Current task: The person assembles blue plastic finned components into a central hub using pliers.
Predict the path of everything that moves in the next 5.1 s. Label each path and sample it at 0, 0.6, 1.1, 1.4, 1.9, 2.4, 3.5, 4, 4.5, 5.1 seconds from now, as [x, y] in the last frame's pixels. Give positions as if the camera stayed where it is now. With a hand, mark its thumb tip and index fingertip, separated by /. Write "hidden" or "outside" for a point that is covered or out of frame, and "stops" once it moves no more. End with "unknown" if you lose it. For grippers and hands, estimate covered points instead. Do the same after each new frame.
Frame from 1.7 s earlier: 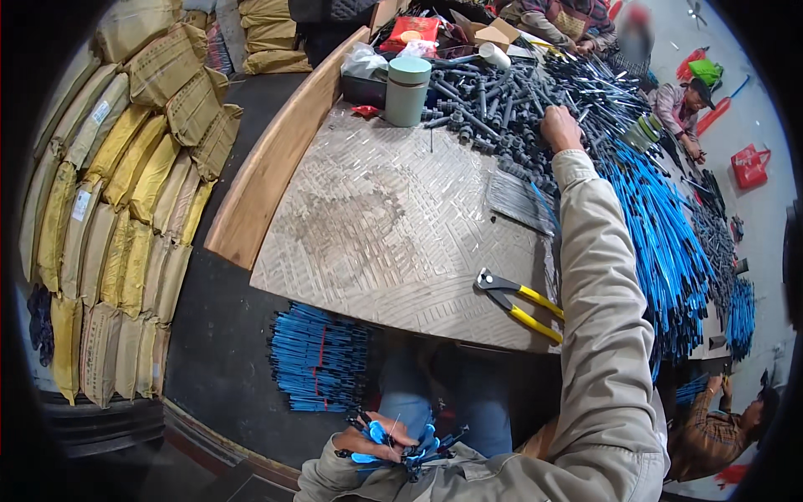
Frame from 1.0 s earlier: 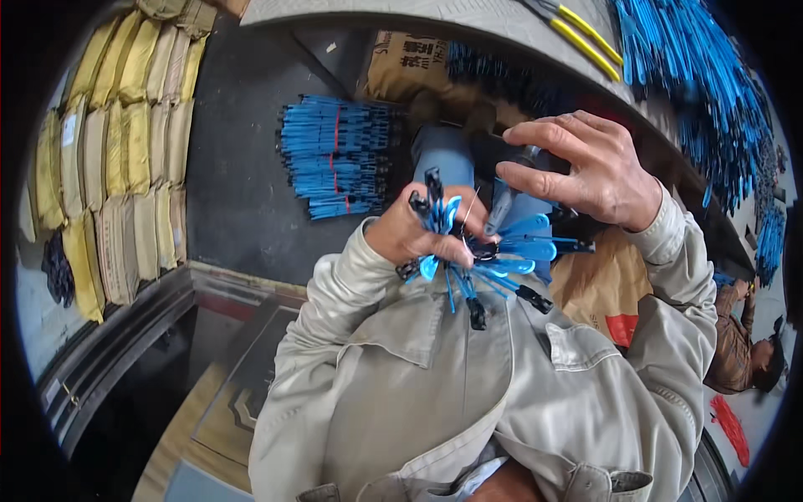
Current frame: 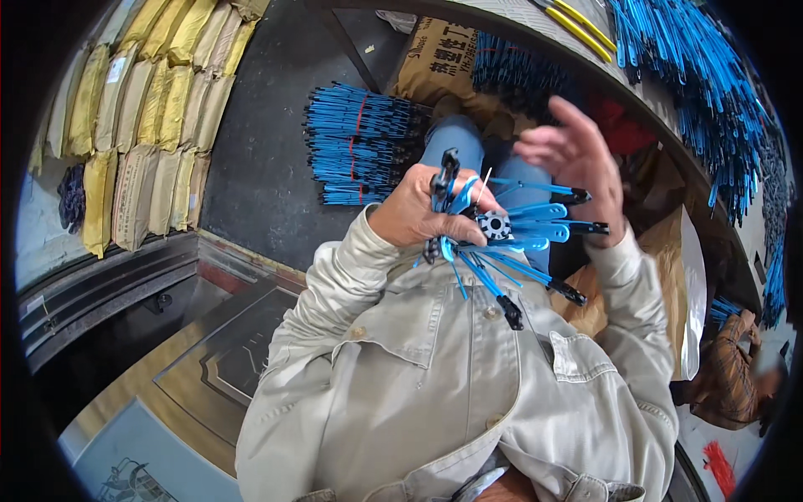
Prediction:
wired bundle of blue umbrella ribs: [499, 233] [497, 210] [500, 200] [498, 191] [490, 203] [489, 205] [492, 217] [484, 231] [474, 248] [486, 158]
gray notched plastic hub: [493, 226] [488, 202] [494, 186] [491, 174] [488, 186] [489, 190] [492, 207] [486, 224] [474, 239] hidden
left hand: [482, 250]/[492, 216] [486, 226]/[490, 194] [490, 210]/[481, 180] [488, 206]/[481, 176] [476, 211]/[466, 183] [480, 210]/[470, 186] [445, 160]/[475, 165] [451, 225]/[456, 219] [447, 234]/[444, 220] [448, 113]/[448, 109]
right hand: [572, 169]/[551, 105] [498, 213]/[497, 160] [504, 191]/[507, 175] [503, 180]/[499, 169] [499, 185]/[487, 173] [501, 200]/[494, 171] [490, 238]/[499, 197] [490, 244]/[497, 206] [485, 257]/[488, 216] [502, 176]/[505, 151]

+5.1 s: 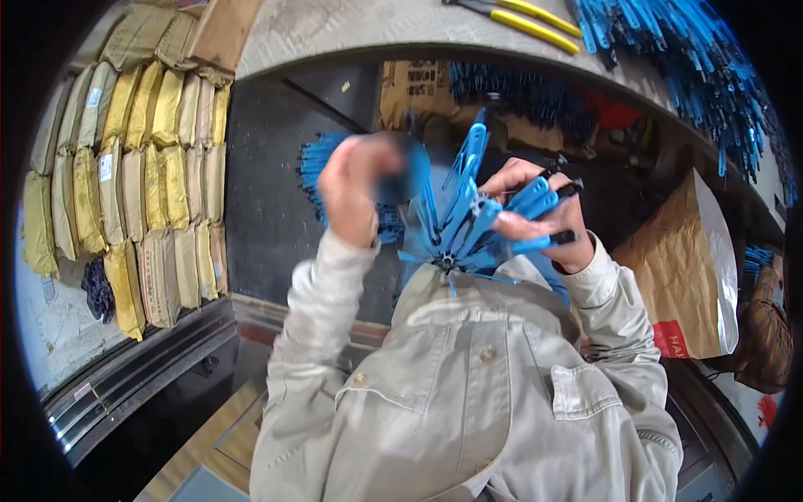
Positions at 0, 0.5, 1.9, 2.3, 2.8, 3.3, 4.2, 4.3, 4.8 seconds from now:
wired bundle of blue umbrella ribs: [467, 220] [458, 202] [483, 222] [448, 243] [453, 249] [460, 266] [478, 287] [472, 286] [464, 296]
gray notched plastic hub: hidden hidden hidden [453, 255] [448, 256] [450, 268] [463, 291] [458, 288] [452, 292]
yellow-handled pliers: [517, 16] [517, 16] [517, 16] [517, 16] [517, 16] [517, 16] [522, 160] [521, 179] [510, 267]
left hand: [417, 175]/[418, 169] [457, 250]/[428, 204] [488, 246]/[481, 219] [446, 264]/[449, 238] [473, 276]/[459, 256] [482, 283]/[468, 255] [495, 305]/[488, 274] [491, 304]/[483, 272] [478, 320]/[469, 273]
right hand: [487, 235]/[485, 206] [462, 206]/[477, 188] [490, 246]/[494, 224] [476, 265]/[465, 261] [462, 271]/[471, 264] [464, 268]/[473, 264] [501, 14]/[518, 1] [508, 10]/[524, 4] [538, 257]/[530, 235]

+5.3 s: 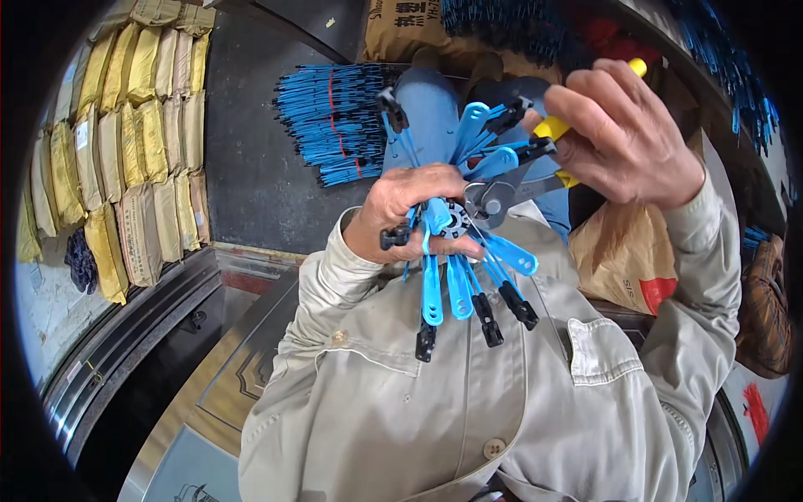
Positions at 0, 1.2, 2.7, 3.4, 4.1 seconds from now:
wired bundle of blue umbrella ribs: [462, 223] [462, 209] [452, 186] [466, 191] [450, 176]
gray notched plastic hub: [452, 221] [450, 209] [437, 185] [459, 191] [439, 183]
yellow-handled pliers: [546, 157] [553, 117] [538, 154] [543, 198] [521, 207]
left hand: [471, 258]/[464, 201] [475, 215]/[470, 187] [468, 200]/[467, 164] [487, 220]/[493, 159] [480, 234]/[488, 167]
right hand: [569, 153]/[539, 122] [480, 196]/[487, 171] [527, 121]/[521, 117] [583, 241]/[585, 205] [556, 248]/[535, 180]

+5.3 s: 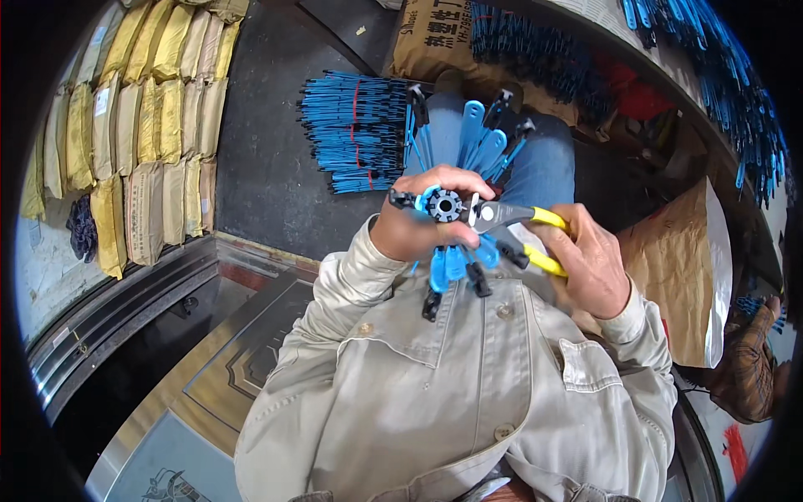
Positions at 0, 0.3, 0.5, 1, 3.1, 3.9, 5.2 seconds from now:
wired bundle of blue umbrella ribs: [458, 201] [465, 202] [457, 194] [464, 189] outside outside outside
gray notched plastic hub: [444, 206] [458, 203] [453, 195] [459, 193] hidden [261, 2] [261, 2]
yellow-handled pliers: [517, 226] [525, 208] [519, 203] [514, 198] outside stops
left hand: [476, 266]/[480, 196] [488, 243]/[483, 179] [484, 235]/[477, 177] [491, 231]/[480, 177] outside outside outside
right hand: [549, 268]/[530, 228] [579, 230]/[554, 187] [579, 235]/[556, 194] [525, 221]/[532, 207] unknown

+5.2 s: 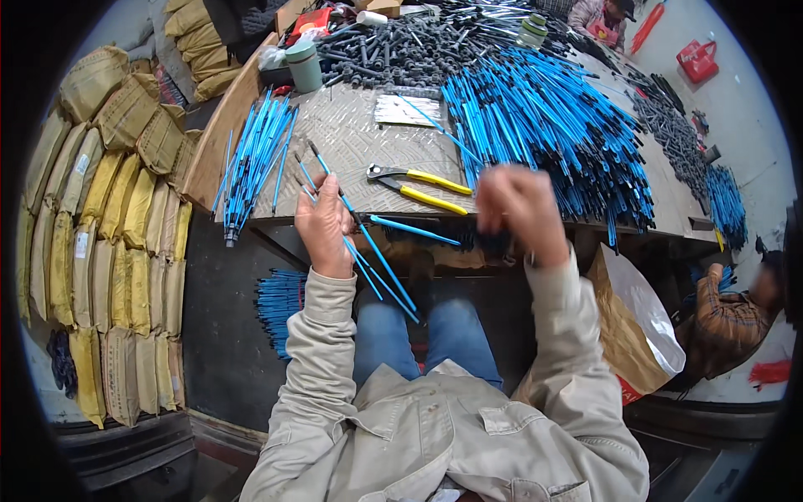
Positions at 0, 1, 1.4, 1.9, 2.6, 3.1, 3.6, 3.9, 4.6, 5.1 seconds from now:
bunch of loose blue ribs: [358, 238] [363, 269] [386, 268] [360, 245] [370, 238] [376, 233] [405, 272] [395, 247] [407, 261] [382, 254]
blue folding rib: hidden [483, 111] [501, 58] [483, 222] [416, 226] hidden hidden hidden hidden hidden
blue folding rib: hidden hidden hidden hidden hidden [489, 107] [535, 68] [490, 254] [418, 248] hidden
left hand: [336, 175]/[341, 188] [351, 242]/[369, 243] [390, 255]/[407, 268] [328, 202]/[355, 192] [347, 200]/[368, 188] [348, 206]/[353, 196] [393, 239]/[416, 241] [383, 207]/[413, 198] [414, 221]/[402, 216] [350, 224]/[356, 209]
right hand: [487, 181]/[482, 201] [469, 117]/[481, 115] [504, 65]/[503, 72] [490, 248]/[487, 253] [438, 261]/[435, 271] [481, 106]/[489, 107] [524, 73]/[524, 77] [502, 228]/[483, 239] [433, 274]/[428, 274] [465, 190]/[463, 201]

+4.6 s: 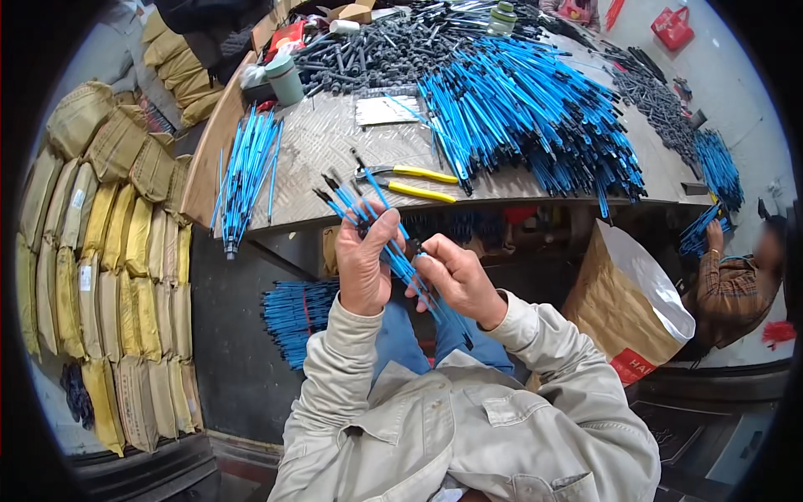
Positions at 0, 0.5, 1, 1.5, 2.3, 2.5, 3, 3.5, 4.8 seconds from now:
bunch of loose blue ribs: [391, 251] [366, 247] [380, 253] [383, 250] [409, 265] [390, 240] [386, 223] [358, 222] [433, 238]
blue folding rib: hidden hidden hidden [535, 77] [575, 92] [474, 213] [414, 229] [373, 220] hidden
blue folding rib: hidden hidden hidden hidden hidden hidden hidden [534, 53] [505, 241]
left hand: [393, 212]/[381, 209] [333, 223]/[337, 208] [374, 236]/[386, 217] [381, 229]/[401, 230] [422, 238]/[439, 239] [398, 208]/[411, 194] [398, 193]/[394, 182] [364, 193]/[364, 178] [411, 192]/[425, 176]
right hand: [419, 262]/[415, 263] [441, 178]/[442, 189] [498, 83]/[502, 83] [527, 76]/[534, 78] [592, 109]/[591, 126] [545, 164]/[540, 186] [459, 191]/[471, 197] [527, 54]/[529, 52] [550, 249]/[547, 256]

